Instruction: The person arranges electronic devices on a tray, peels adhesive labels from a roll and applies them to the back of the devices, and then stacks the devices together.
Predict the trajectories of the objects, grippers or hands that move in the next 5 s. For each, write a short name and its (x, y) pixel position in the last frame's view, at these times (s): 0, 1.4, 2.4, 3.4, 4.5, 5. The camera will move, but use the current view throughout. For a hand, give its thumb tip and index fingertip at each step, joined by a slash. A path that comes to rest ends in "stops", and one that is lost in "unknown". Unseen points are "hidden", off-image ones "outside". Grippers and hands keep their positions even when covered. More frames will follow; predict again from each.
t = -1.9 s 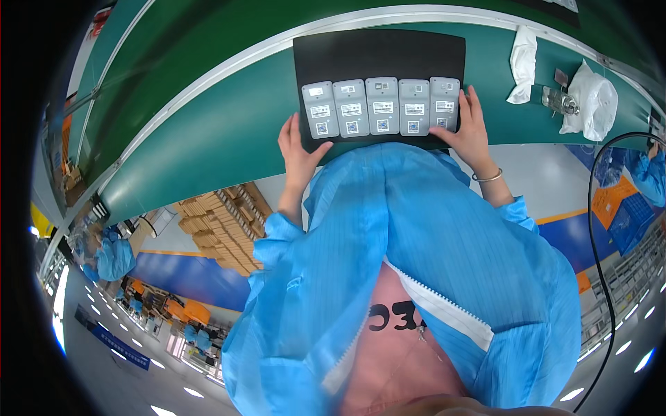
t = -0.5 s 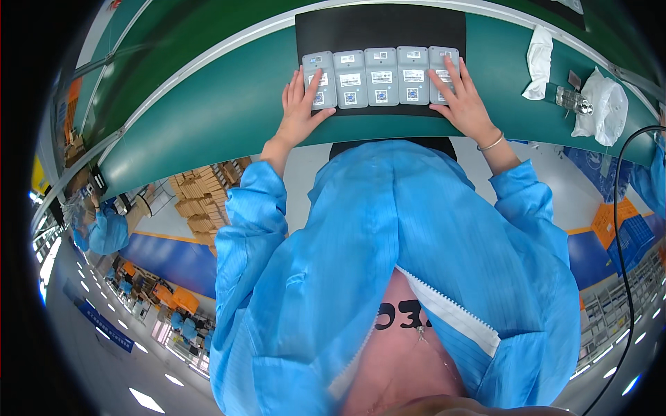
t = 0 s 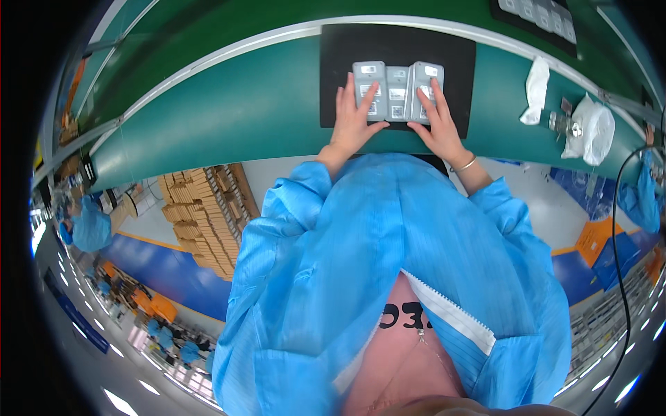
set of five grey and white card terminals: (398, 93) (412, 102) (380, 83) (402, 79) (402, 82) (274, 41)
black foam tray: (396, 71) (396, 71) (396, 71) (396, 71) (403, 72) (286, 29)
left hand: (385, 125)/(377, 83) (395, 83)/(401, 65) (378, 96)/(364, 53) (392, 106)/(383, 80) (357, 129)/(361, 114) (310, 80)/(267, 68)
right hand: (411, 125)/(419, 91) (403, 116)/(433, 80) (399, 114)/(403, 56) (428, 95)/(442, 80) (472, 129)/(475, 110) (411, 38)/(421, 24)

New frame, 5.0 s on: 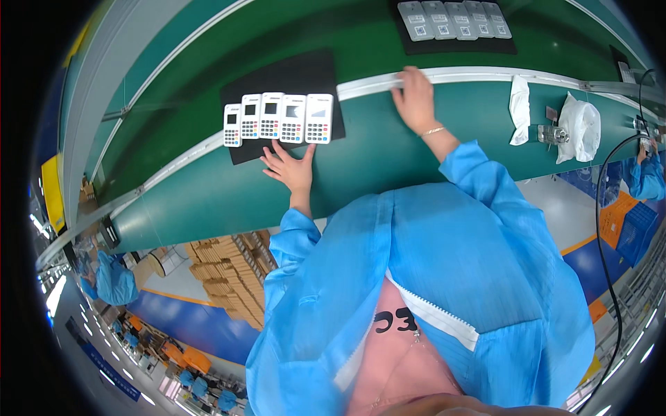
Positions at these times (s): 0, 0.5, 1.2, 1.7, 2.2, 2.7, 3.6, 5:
set of five grey and white card terminals: (274, 118) (213, 72) stops
black foam tray: (283, 106) (218, 74) stops
black foam tray: (456, 23) (446, 21) (398, 109) (385, 137) stops
set of grey and white card terminals: (457, 21) (452, 21) (405, 115) (386, 150) stops
grey and white card terminal: (478, 20) (474, 20) (427, 99) (410, 142) stops
left hand: (314, 145)/(272, 140) (284, 97)/(275, 92) (333, 168)/(331, 153) (337, 175)/(319, 161) (383, 177)/(387, 154) (404, 186)/(415, 161) (405, 184)/(414, 160) (391, 174)/(394, 162)
right hand: (395, 89)/(400, 74) (406, 60)/(410, 57) (463, 102)/(461, 97) (455, 164)/(447, 143) (452, 161)/(452, 140) (414, 125)/(421, 114) (425, 127)/(424, 124) (420, 170)/(413, 118)

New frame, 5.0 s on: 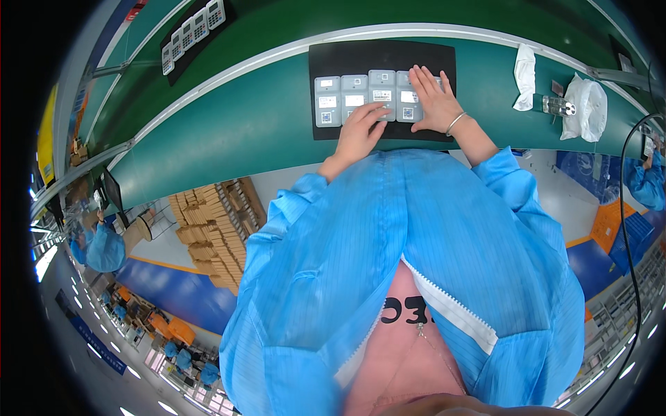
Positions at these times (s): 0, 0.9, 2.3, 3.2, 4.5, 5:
grey and white card terminal: (408, 97) (382, 132) (383, 103) (401, 101) (407, 89) (407, 89)
left hand: (383, 125)/(387, 113) (321, 119)/(411, 99) (355, 78)/(388, 89) (372, 92)/(393, 94) (364, 125)/(373, 119) (365, 125)/(373, 119)
right hand: (416, 127)/(411, 71) (414, 117)/(418, 102) (571, 151)/(569, 149) (575, 113)/(579, 118) unknown

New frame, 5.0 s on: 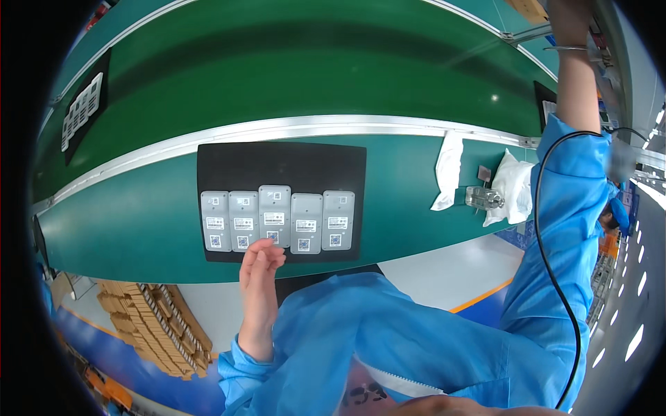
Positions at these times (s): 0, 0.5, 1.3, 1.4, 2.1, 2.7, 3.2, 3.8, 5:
white strip of adhesive labels: hidden hidden (308, 235) (310, 248) (288, 242) (326, 230) (317, 250) (314, 260) (310, 268)
left hand: (261, 251)/(272, 239) (281, 249)/(287, 239) (303, 228)/(304, 227) (300, 223)/(301, 225) (256, 204)/(264, 202) (301, 260)/(296, 241) (297, 254)/(291, 235) (306, 240)/(302, 225) (310, 252)/(305, 249)

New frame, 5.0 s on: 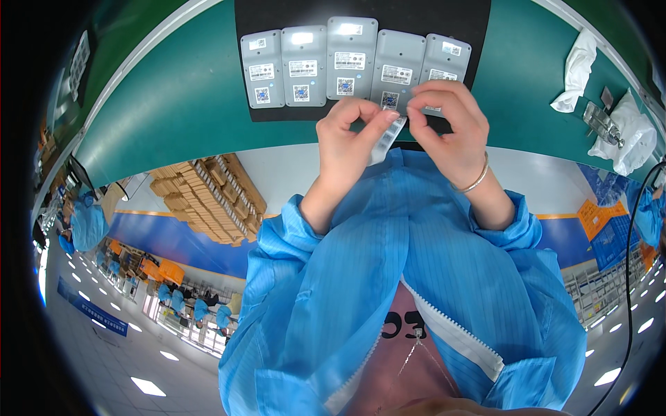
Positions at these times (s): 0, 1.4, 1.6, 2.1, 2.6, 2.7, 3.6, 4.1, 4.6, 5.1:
white strip of adhesive labels: (386, 140) (401, 126) (401, 126) (399, 124) (398, 118) (409, 105) hidden hidden hidden hidden
small adhesive label: (409, 110) (400, 46) (400, 45) (395, 44) (404, 46) stops
left hand: (388, 118)/(383, 115) (403, 133)/(392, 126) unknown
right hand: (416, 110)/(421, 102) (415, 42)/(420, 38) (415, 46)/(424, 40) (416, 30)/(429, 13) (415, 111)/(414, 77) (401, 118)/(403, 90) unknown

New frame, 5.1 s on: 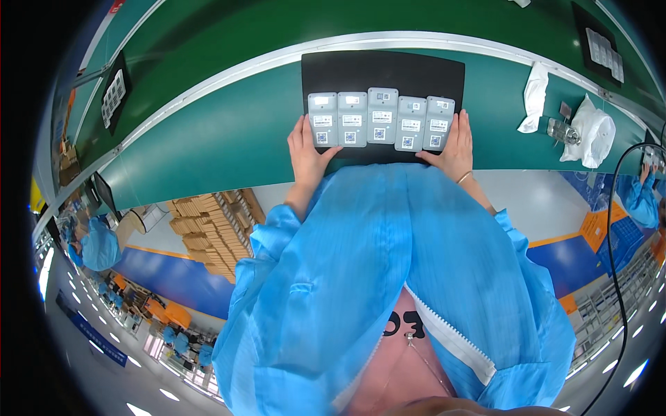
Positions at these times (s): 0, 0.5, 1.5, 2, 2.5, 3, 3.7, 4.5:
small adhesive label: (413, 106) (408, 101) (417, 100) (414, 99) (407, 98) (422, 95) (408, 92) hidden
left hand: (337, 150)/(308, 118) (336, 149)/(306, 119) (335, 150)/(308, 118) (335, 149)/(307, 118) (333, 147)/(304, 115) (311, 143)/(314, 112) (329, 143)/(320, 104) (373, 138)/(363, 99)
right hand: (420, 156)/(455, 117) (492, 61)/(497, 58) unknown

